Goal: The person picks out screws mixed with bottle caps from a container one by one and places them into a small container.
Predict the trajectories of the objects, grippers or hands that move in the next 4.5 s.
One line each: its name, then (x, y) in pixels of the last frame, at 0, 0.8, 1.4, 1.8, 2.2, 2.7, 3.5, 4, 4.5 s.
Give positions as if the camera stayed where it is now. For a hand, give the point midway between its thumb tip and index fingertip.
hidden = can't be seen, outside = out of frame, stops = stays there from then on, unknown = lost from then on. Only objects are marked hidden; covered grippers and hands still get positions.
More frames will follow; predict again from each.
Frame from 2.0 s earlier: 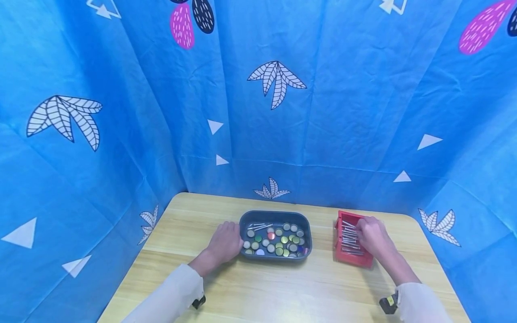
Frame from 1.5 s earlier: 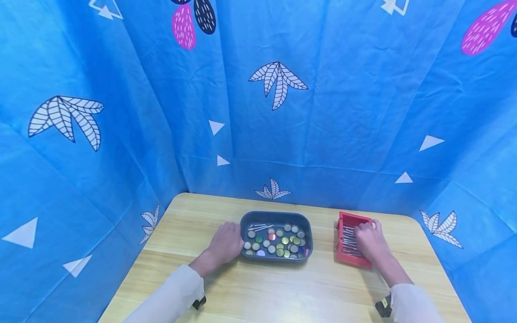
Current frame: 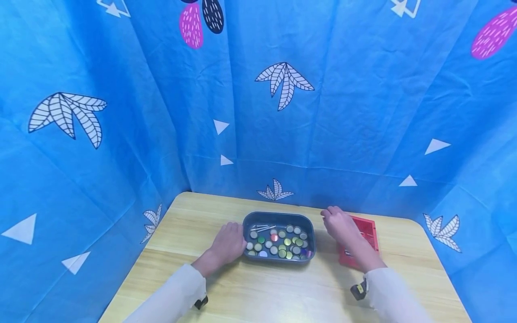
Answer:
long silver screw: (267, 228) (267, 228) (267, 228) (264, 228) (264, 228) (265, 229) (270, 232) (283, 233) (303, 231)
right hand: (321, 217) (274, 225) (270, 234) (268, 233) (270, 238) (269, 235) (271, 233) (285, 235) (304, 234)

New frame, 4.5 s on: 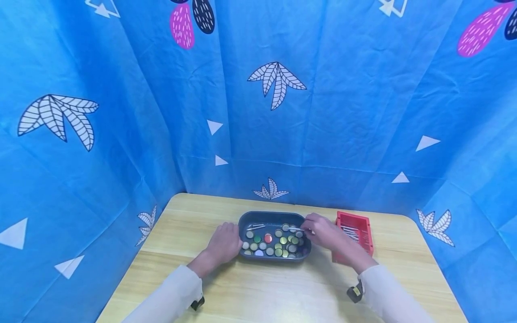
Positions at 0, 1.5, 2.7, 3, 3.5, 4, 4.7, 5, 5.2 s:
long silver screw: (298, 230) (350, 228) (351, 230) hidden hidden hidden hidden hidden hidden
right hand: (300, 232) (352, 231) (354, 235) (354, 235) (348, 224) (319, 215) (278, 222) (267, 224) (264, 226)

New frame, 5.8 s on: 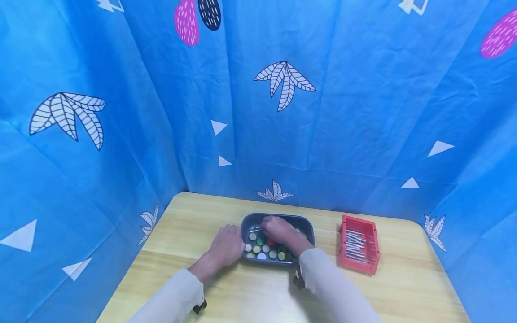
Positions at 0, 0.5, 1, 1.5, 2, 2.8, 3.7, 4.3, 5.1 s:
long silver screw: (259, 227) (259, 228) (259, 228) (261, 227) (263, 227) (277, 231) (308, 228) (329, 227) (351, 230)
right hand: (260, 232) (259, 235) (259, 235) (260, 234) (263, 233) (279, 233) (309, 230) (332, 230) (354, 234)

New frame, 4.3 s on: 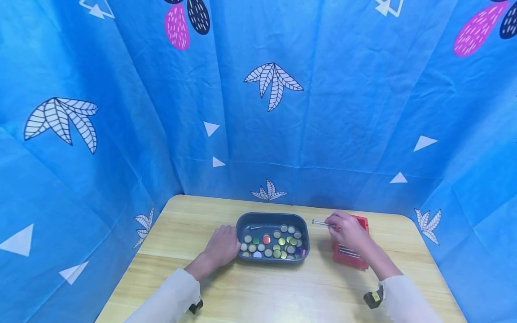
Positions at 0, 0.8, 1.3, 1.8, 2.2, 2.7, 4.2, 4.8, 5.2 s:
long silver screw: (322, 223) (343, 226) (349, 229) (349, 229) (349, 230) hidden hidden hidden hidden
right hand: (324, 226) (346, 230) (353, 232) (352, 234) (351, 237) (350, 237) (281, 219) (260, 227) (257, 229)

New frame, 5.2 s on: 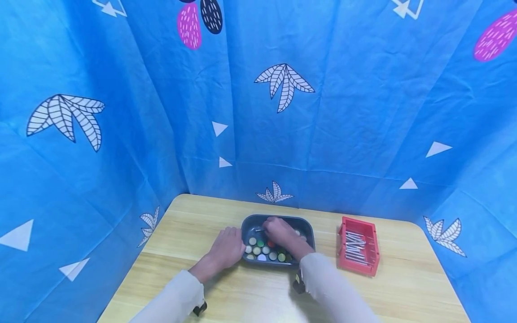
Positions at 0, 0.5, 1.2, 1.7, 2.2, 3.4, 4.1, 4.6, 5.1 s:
long silver screw: (260, 230) (260, 231) (263, 234) (270, 233) (280, 231) (334, 227) (357, 235) (359, 240) (358, 243)
right hand: (262, 232) (259, 234) (260, 235) (267, 236) (274, 231) (330, 230) (356, 237) (359, 242) (359, 246)

